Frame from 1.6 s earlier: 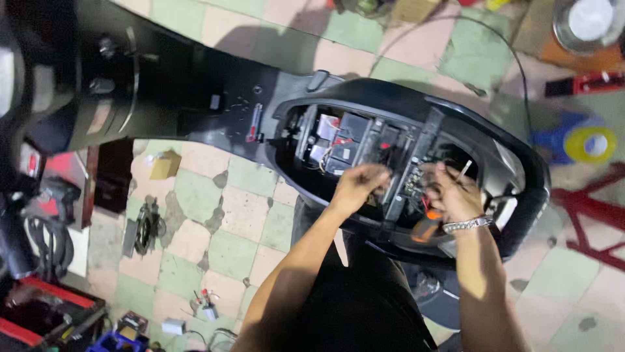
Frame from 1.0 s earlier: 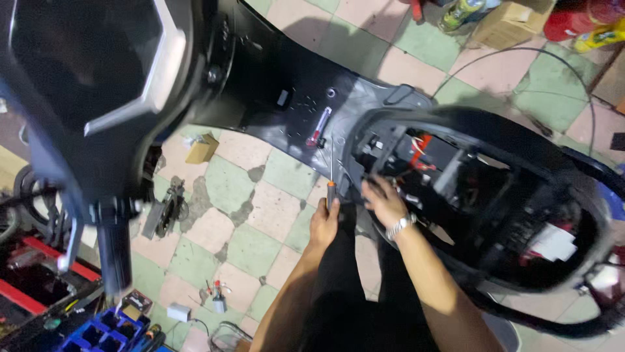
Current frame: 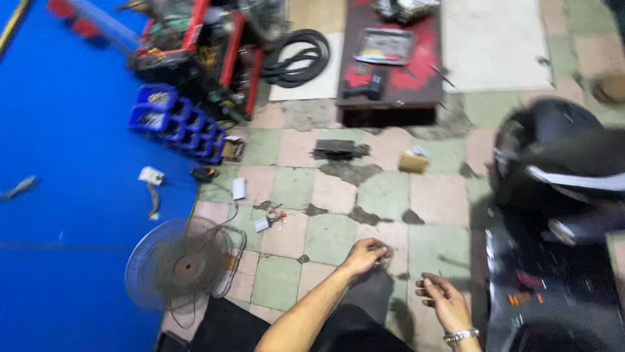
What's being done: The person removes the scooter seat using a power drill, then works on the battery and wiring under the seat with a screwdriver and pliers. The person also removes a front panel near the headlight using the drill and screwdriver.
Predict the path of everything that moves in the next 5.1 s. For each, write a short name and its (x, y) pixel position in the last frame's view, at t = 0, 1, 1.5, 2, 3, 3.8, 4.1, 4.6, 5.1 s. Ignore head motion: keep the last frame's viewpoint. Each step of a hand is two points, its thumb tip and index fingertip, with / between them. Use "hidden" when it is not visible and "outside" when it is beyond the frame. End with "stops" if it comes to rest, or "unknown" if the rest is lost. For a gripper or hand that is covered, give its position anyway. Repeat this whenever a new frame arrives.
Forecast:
hex key set in blue holder: hidden hidden hidden (239, 131) (276, 189) outside outside (537, 344) outside
single silver hex key: hidden hidden hidden hidden hidden outside (508, 319) (439, 303) outside
left hand: (386, 249)/(387, 249) (248, 146)/(250, 147) (239, 124)/(231, 128) (233, 129)/(234, 133) (270, 168)/(280, 159) outside (507, 291)/(512, 290) (446, 283)/(445, 282) outside
right hand: (428, 281)/(424, 276) (253, 128)/(252, 131) (260, 133)/(262, 136) (240, 123)/(242, 106) (269, 180)/(271, 185) outside outside (530, 324)/(515, 329) outside

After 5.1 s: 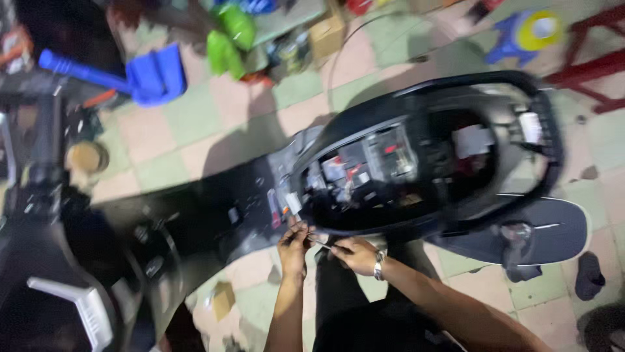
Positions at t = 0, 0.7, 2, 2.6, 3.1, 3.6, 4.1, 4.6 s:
single silver hex key: (320, 243) hidden hidden hidden hidden (428, 200) (449, 202) (449, 201)
left hand: (306, 226)/(307, 221) (411, 168)/(413, 184) (426, 171)/(429, 181) (426, 167)/(427, 179) (421, 180)/(423, 190) (421, 194)/(421, 206) (417, 172)/(422, 177) (412, 164)/(420, 177)
right hand: (335, 250)/(336, 254) (412, 186)/(407, 195) (421, 176)/(417, 189) (424, 174)/(416, 190) (422, 189)/(416, 201) (428, 206)/(426, 219) (448, 208)/(439, 219) (450, 209)/(441, 216)

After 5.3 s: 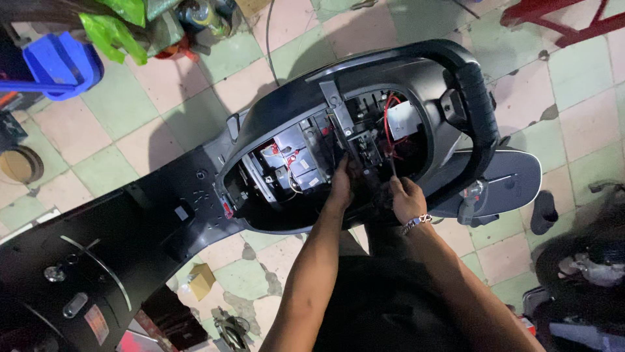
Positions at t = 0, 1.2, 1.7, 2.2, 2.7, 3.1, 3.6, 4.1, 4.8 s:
single silver hex key: (394, 166) (393, 158) (394, 155) (372, 166) hidden hidden hidden hidden hidden
left hand: (347, 144)/(361, 151) (349, 157)/(363, 162) (352, 147)/(364, 159) (363, 161)/(372, 169) (368, 151)/(374, 154) (364, 142)/(372, 152) (363, 139)/(368, 145) (361, 140)/(370, 148) (379, 141)/(391, 142)
right hand: (393, 178)/(385, 186) (396, 161)/(392, 166) (406, 171)/(404, 182) (377, 168)/(378, 173) (371, 161)/(375, 166) (367, 155)/(368, 170) (367, 147)/(367, 160) (356, 155)/(356, 161) (381, 143)/(385, 150)

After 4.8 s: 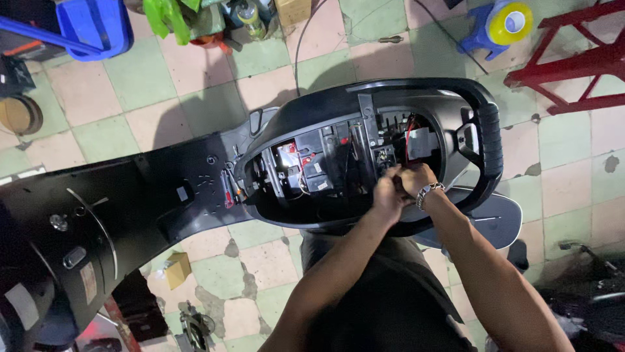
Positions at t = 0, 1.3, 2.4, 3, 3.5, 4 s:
left hand: (396, 164)/(406, 167) (396, 161)/(411, 161) (247, 221)/(253, 220) (220, 190)/(209, 186) (234, 243)/(235, 238) (297, 316)/(302, 310)
right hand: (397, 166)/(398, 173) (405, 164)/(409, 171) (279, 232)/(282, 225) (277, 231)/(281, 228) (269, 256)/(270, 252) (331, 323)/(330, 316)

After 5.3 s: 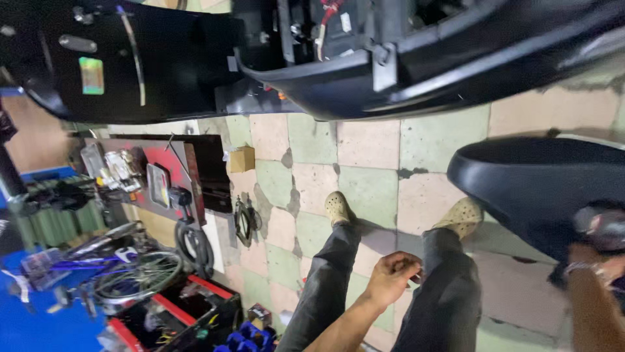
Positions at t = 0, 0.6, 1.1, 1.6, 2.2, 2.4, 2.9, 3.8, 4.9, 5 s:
black and red cordless drill: (601, 230) (353, 219) (219, 173) (201, 167) (181, 207) (191, 235) (204, 316) outside hidden hidden
left hand: (416, 269)/(419, 267) (274, 236)/(281, 231) (165, 200)/(171, 195) (124, 126)/(131, 125) (177, 191)/(186, 191) (196, 229)/(203, 227) (189, 349)/(207, 340) outside outside outside/(295, 346)
right hand: (557, 232)/(605, 235) (310, 249)/(319, 231) (180, 199)/(182, 186) (167, 173)/(170, 157) (143, 232)/(154, 228) (149, 261)/(161, 261) (174, 334)/(185, 341) outside outside outside

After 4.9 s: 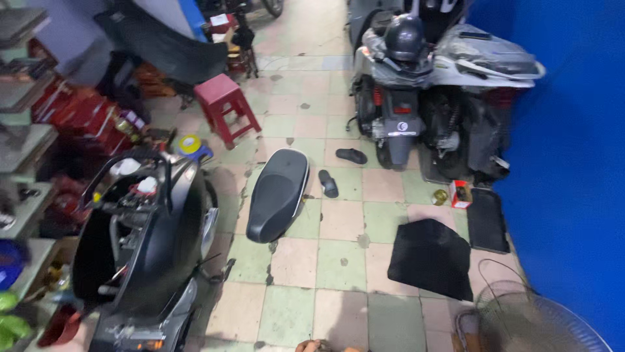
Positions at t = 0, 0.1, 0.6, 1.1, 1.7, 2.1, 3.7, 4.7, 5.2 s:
black and red cordless drill: hidden hidden (289, 346) outside outside outside outside outside hidden
left hand: (326, 323)/(328, 325) (317, 325)/(318, 326) (234, 338)/(238, 329) outside outside outside outside unknown
right hand: outside/(358, 347) outside/(347, 351) outside/(277, 336) (209, 335)/(206, 330) (190, 334)/(190, 332) outside (136, 351)/(133, 351) outside/(138, 335) unknown

